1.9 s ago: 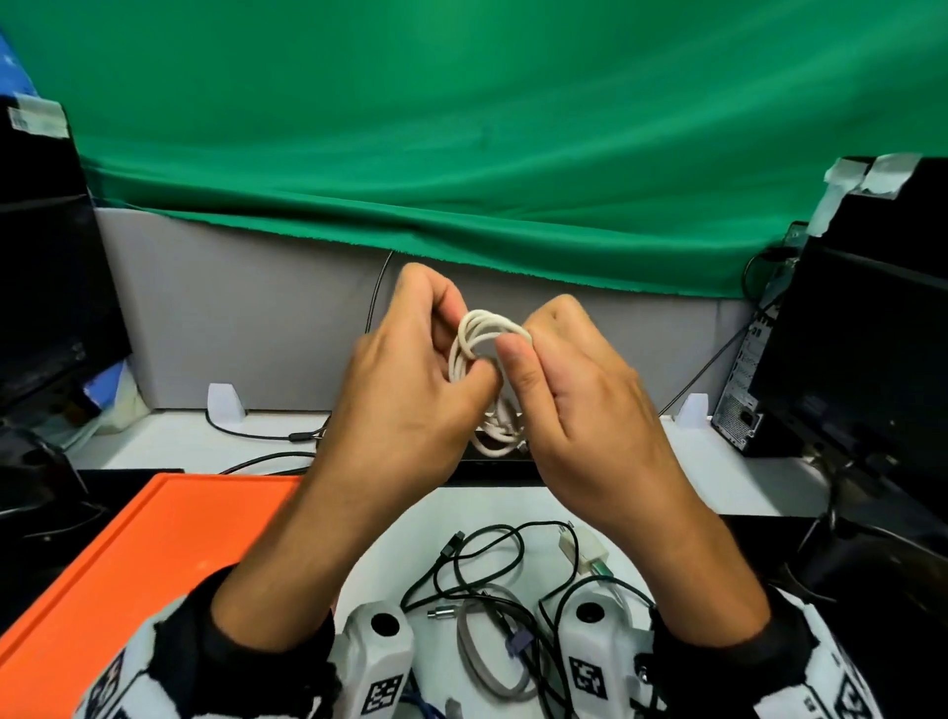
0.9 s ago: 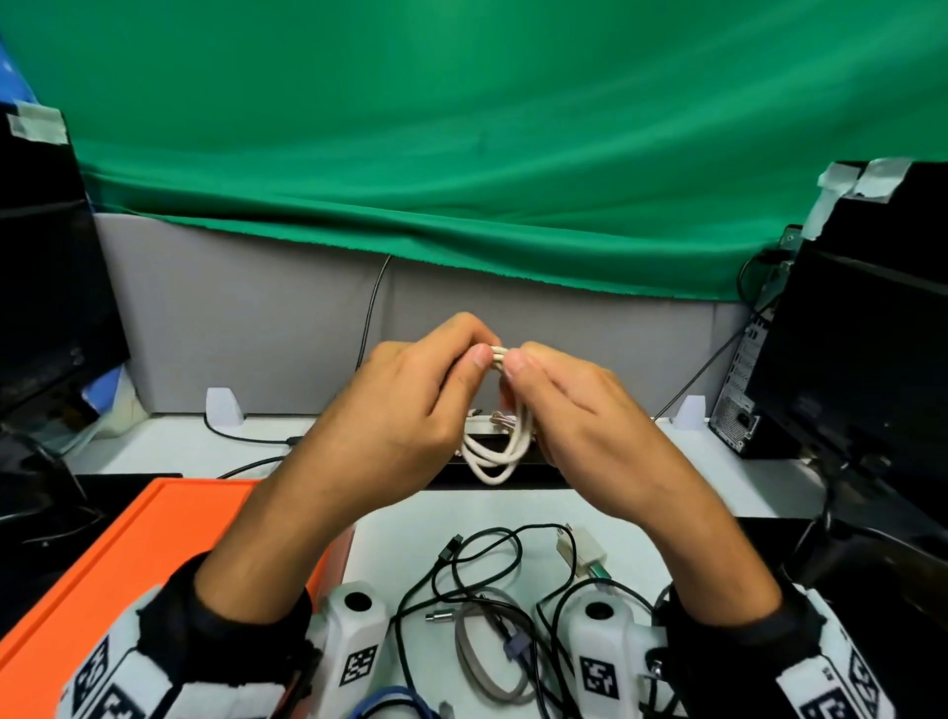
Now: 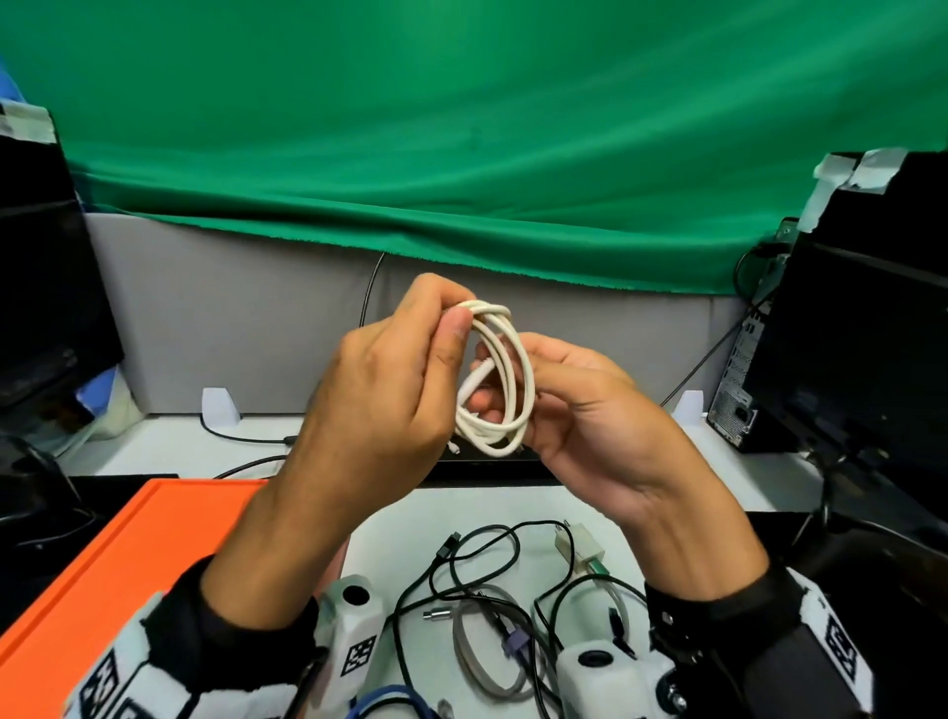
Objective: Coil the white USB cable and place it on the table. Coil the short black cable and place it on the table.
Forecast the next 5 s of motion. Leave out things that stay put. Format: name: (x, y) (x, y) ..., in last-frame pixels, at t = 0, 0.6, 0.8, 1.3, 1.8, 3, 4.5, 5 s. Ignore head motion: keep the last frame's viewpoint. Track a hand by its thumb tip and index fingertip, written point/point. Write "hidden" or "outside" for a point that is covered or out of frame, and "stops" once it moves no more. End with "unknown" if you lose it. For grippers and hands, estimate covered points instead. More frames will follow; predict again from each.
white USB cable: (495, 378) (483, 366) (466, 362) (448, 350) (470, 317) (574, 410) (572, 436) (572, 436)
short black cable: (530, 556) (530, 556) (530, 556) (530, 556) (530, 556) (530, 556) (516, 365) (618, 274)
left hand: (463, 314)/(475, 326) (452, 315)/(461, 321) (443, 311)/(445, 329) (444, 305)/(407, 321) (443, 314)/(450, 322) (451, 397)/(440, 423) (476, 380)/(479, 394) (452, 320)/(397, 385)
right hand: (497, 365)/(478, 360) (506, 335)/(467, 338) (480, 348)/(448, 338) (540, 335)/(518, 342) (544, 315)/(524, 317) (607, 406)/(592, 405) (548, 365)/(549, 383) (769, 257)/(751, 265)

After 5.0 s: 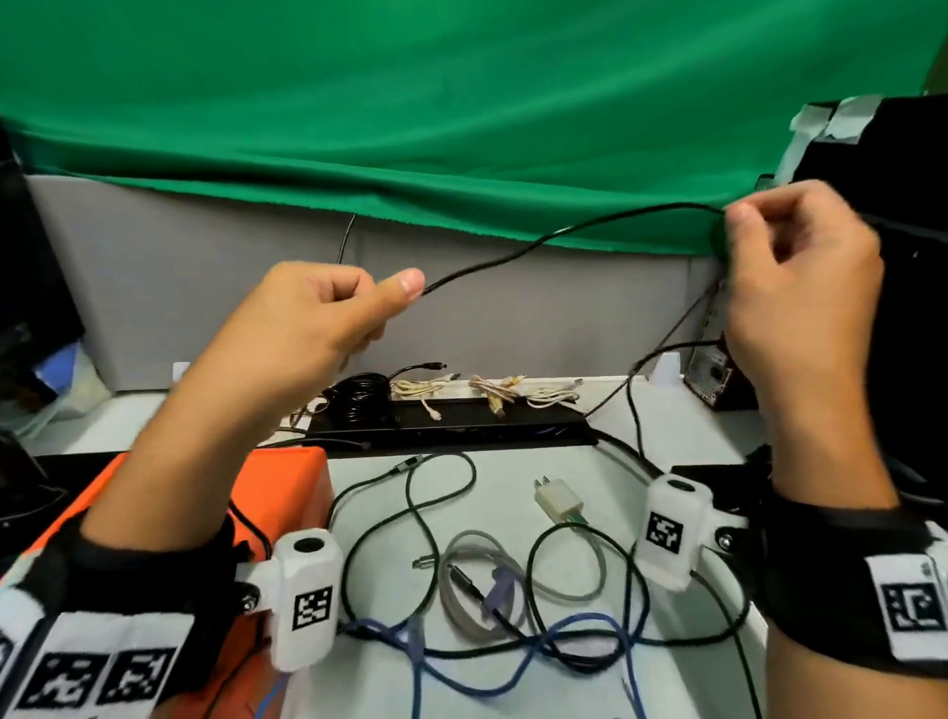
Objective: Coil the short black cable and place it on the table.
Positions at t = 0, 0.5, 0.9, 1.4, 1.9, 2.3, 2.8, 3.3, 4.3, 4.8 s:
short black cable: (592, 222) (494, 268) (556, 262) (513, 311) (464, 236) (396, 352) (502, 305) (388, 301) (390, 270) (489, 334)
left hand: (422, 272)/(368, 341) (452, 277)/(448, 329) (447, 302)/(448, 355) (456, 329)/(473, 385) (347, 213)/(393, 217) (401, 240)/(436, 247) (463, 272)/(494, 333) (386, 227)/(406, 188) (379, 222)/(411, 182) (470, 328)/(500, 386)
right hand: (742, 201)/(725, 211) (491, 305)/(472, 312) (662, 270)/(662, 272) (551, 260)/(552, 294) (534, 302)/(518, 303) (419, 407)/(425, 418) (535, 250)/(564, 284) (419, 380)/(443, 408) (411, 376)/(434, 404) (542, 303)/(553, 300)

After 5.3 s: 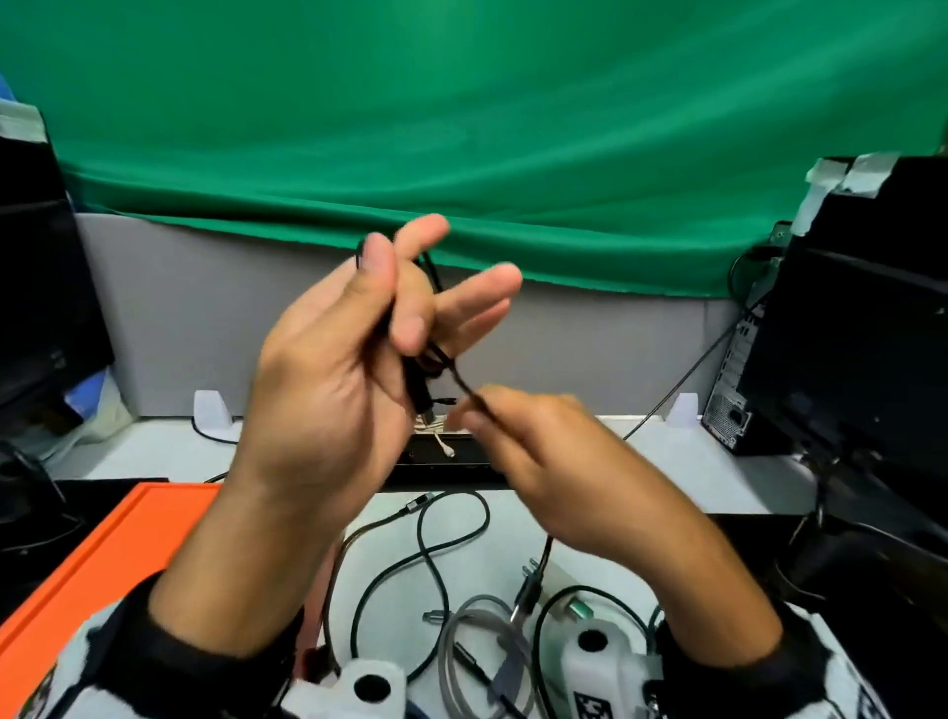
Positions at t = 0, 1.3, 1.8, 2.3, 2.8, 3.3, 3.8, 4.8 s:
short black cable: (425, 338) (483, 437) (495, 433) (488, 427) (493, 402) (490, 394) (482, 408) (516, 378)
left hand: (386, 251)/(460, 256) (490, 326)/(454, 385) (503, 303)/(486, 389) (504, 314)/(455, 392) (478, 384)/(467, 392) (509, 361)/(485, 376) (461, 361)/(459, 339) (505, 338)/(491, 381)
right hand: (456, 411)/(457, 436) (488, 344)/(448, 331) (509, 326)/(516, 397) (507, 322)/(521, 398) (511, 332)/(538, 394) (515, 333)/(539, 398) (484, 349)/(521, 421) (552, 298)/(544, 385)

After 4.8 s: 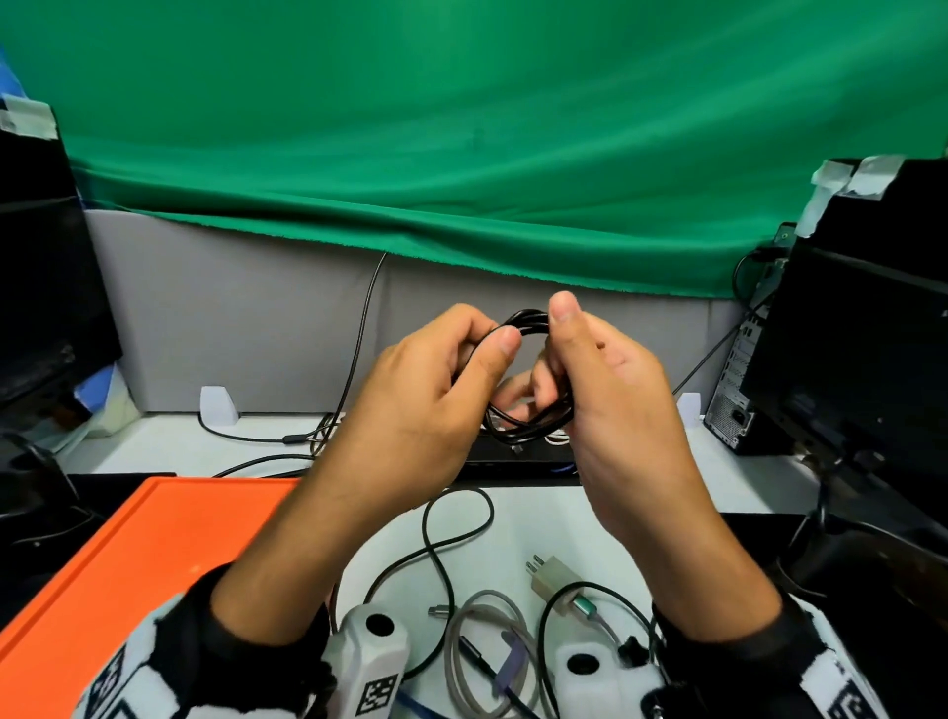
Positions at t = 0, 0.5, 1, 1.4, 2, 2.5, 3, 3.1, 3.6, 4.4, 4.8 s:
short black cable: (526, 377) (547, 394) (496, 384) (510, 400) (474, 362) (497, 364) (521, 358) (530, 353) (513, 354) (524, 367) (501, 358)
left hand: (516, 337)/(500, 379) (563, 386)/(523, 410) (488, 353)/(473, 385) (506, 363)/(484, 403) (453, 327)/(445, 351) (454, 341)/(513, 298) (515, 351)/(515, 318) (529, 359)/(500, 319) (479, 353)/(442, 391) (486, 358)/(478, 388) (470, 354)/(469, 376)
right hand: (562, 298)/(553, 383) (550, 305)/(577, 393) (546, 360)/(512, 357) (530, 359)/(516, 360) (546, 329)/(481, 342) (506, 364)/(525, 283) (585, 306)/(576, 300) (608, 294)/(598, 293) (610, 299)/(603, 301) (599, 314)/(597, 320) (546, 360)/(553, 350)

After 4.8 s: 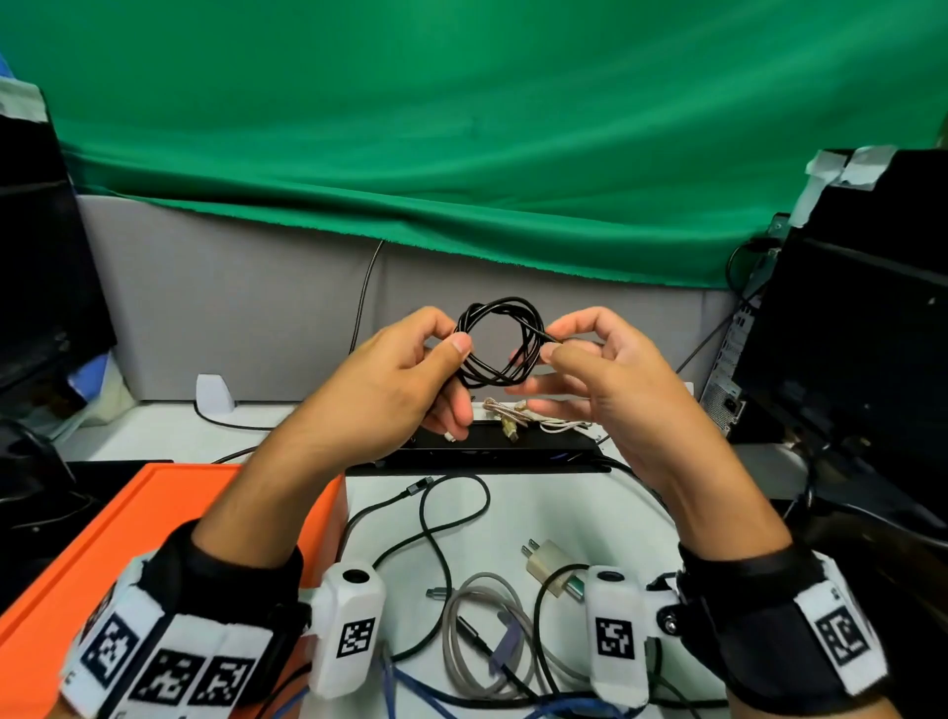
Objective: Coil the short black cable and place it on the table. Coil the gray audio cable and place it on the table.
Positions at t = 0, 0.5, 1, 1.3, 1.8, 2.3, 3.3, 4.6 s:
short black cable: (499, 342) (559, 409) (572, 493) (573, 494) (577, 495) (585, 499) stops
dark gray audio cable with purple strap: (536, 658) (536, 658) (536, 658) (536, 658) (591, 700) (561, 310) (640, 310) (586, 285)
left hand: (467, 339)/(466, 361) (487, 360)/(483, 383) (513, 433)/(500, 457) (508, 435)/(496, 453) (531, 466)/(512, 480) (461, 316)/(472, 320) (481, 305)/(434, 369) (470, 299)/(462, 371)
right hand: (543, 345)/(549, 335) (577, 402)/(574, 407) (585, 473)/(598, 475) (581, 452)/(615, 471) (563, 520)/(575, 523) (674, 284)/(665, 294) (656, 313)/(660, 354) (611, 265)/(586, 275)

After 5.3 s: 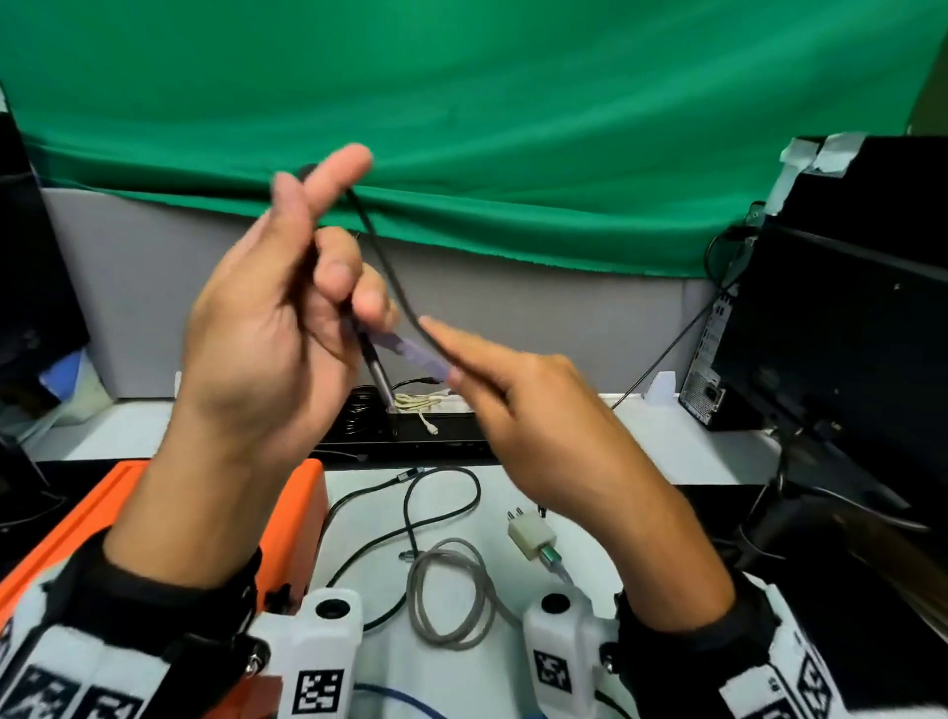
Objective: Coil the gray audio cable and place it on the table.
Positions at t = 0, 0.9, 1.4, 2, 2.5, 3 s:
dark gray audio cable with purple strap: (376, 259) (368, 347) (375, 318) (465, 370) (380, 272) (379, 310)
left hand: (297, 191)/(376, 163) (419, 268)/(463, 285) (382, 224)/(448, 213) (469, 365)/(502, 419) (297, 220)/(374, 208) (344, 224)/(419, 210)
right hand: (447, 370)/(413, 315) (481, 396)/(469, 427) (441, 429)/(470, 468) (523, 334)/(528, 350) (484, 394)/(466, 383) (451, 350)/(420, 298)

